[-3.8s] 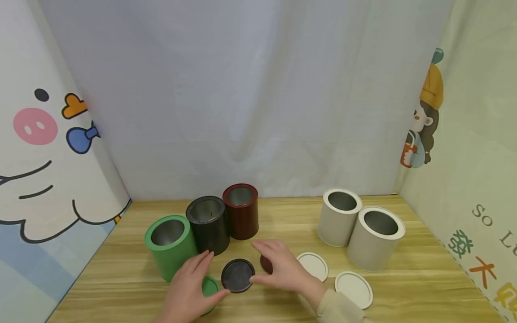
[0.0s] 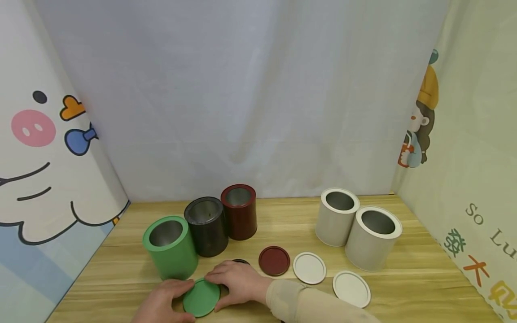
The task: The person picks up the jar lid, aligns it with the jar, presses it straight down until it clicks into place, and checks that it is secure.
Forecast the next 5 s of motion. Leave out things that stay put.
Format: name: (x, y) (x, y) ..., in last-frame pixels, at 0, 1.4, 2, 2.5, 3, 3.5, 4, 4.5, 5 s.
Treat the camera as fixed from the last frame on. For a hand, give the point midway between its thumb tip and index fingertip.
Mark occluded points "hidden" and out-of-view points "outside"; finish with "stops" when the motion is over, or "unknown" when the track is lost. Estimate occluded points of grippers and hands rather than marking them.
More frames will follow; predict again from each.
green jar lid: (201, 297) (203, 292) (204, 280) (208, 272) (208, 265) (201, 255) (191, 247) (181, 239) (174, 237)
left hand: (198, 290) (198, 286) (200, 274) (202, 268) (201, 260) (195, 252) (185, 245) (176, 237) (168, 234)
right hand: (209, 285) (211, 279) (213, 269) (217, 263) (218, 256) (212, 248) (203, 240) (195, 232) (189, 230)

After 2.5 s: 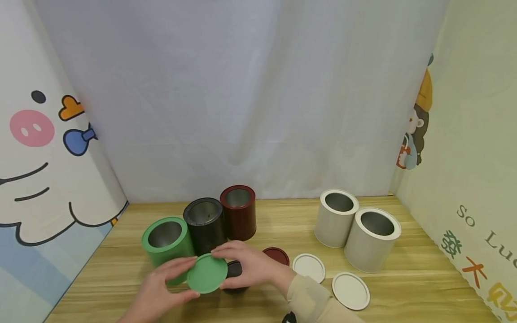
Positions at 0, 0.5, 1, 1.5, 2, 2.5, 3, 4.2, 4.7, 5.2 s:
green jar lid: (207, 273) (207, 266) (200, 256) (189, 248) (180, 240) (173, 238) (169, 236) (165, 233) stops
left hand: (201, 269) (200, 261) (194, 253) (184, 246) (175, 238) (167, 235) (163, 233) (159, 229) stops
right hand: (216, 264) (217, 257) (211, 249) (202, 241) (194, 233) (188, 231) (183, 230) stops

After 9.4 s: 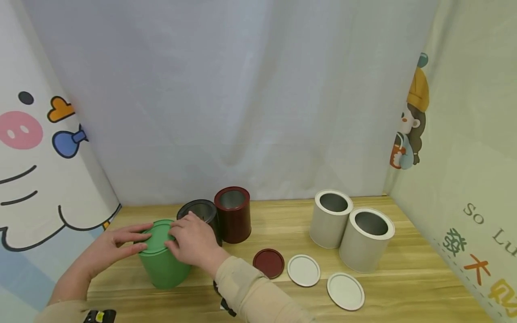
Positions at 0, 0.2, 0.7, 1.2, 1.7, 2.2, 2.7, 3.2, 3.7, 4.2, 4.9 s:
left hand: (152, 235) (153, 235) (153, 235) (154, 230) (153, 225) (178, 230) (205, 240) (223, 257) (225, 265) (227, 270) (225, 272)

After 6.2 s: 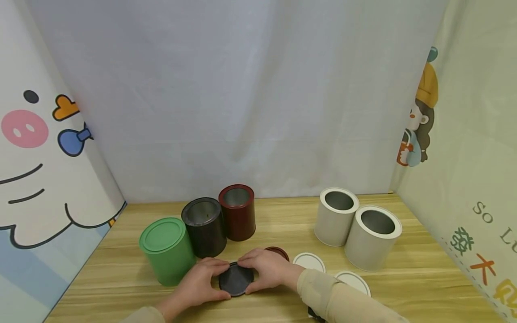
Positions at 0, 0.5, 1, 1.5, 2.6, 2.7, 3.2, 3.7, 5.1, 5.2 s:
black jar lid: (236, 279) (236, 280) (236, 279) (235, 275) (236, 256) (237, 253) (234, 240) (226, 227) (210, 207) (209, 207)
left hand: (231, 273) (230, 273) (231, 272) (229, 269) (228, 250) (227, 248) (223, 236) (217, 225) (201, 206) (201, 206)

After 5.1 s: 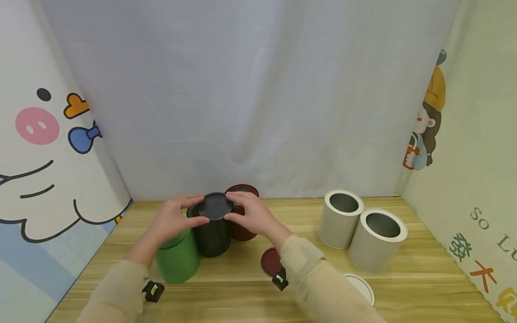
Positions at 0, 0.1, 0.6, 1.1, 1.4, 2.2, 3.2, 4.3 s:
right hand: (225, 202) (224, 202) (221, 202) (218, 201) (217, 202) (216, 205) stops

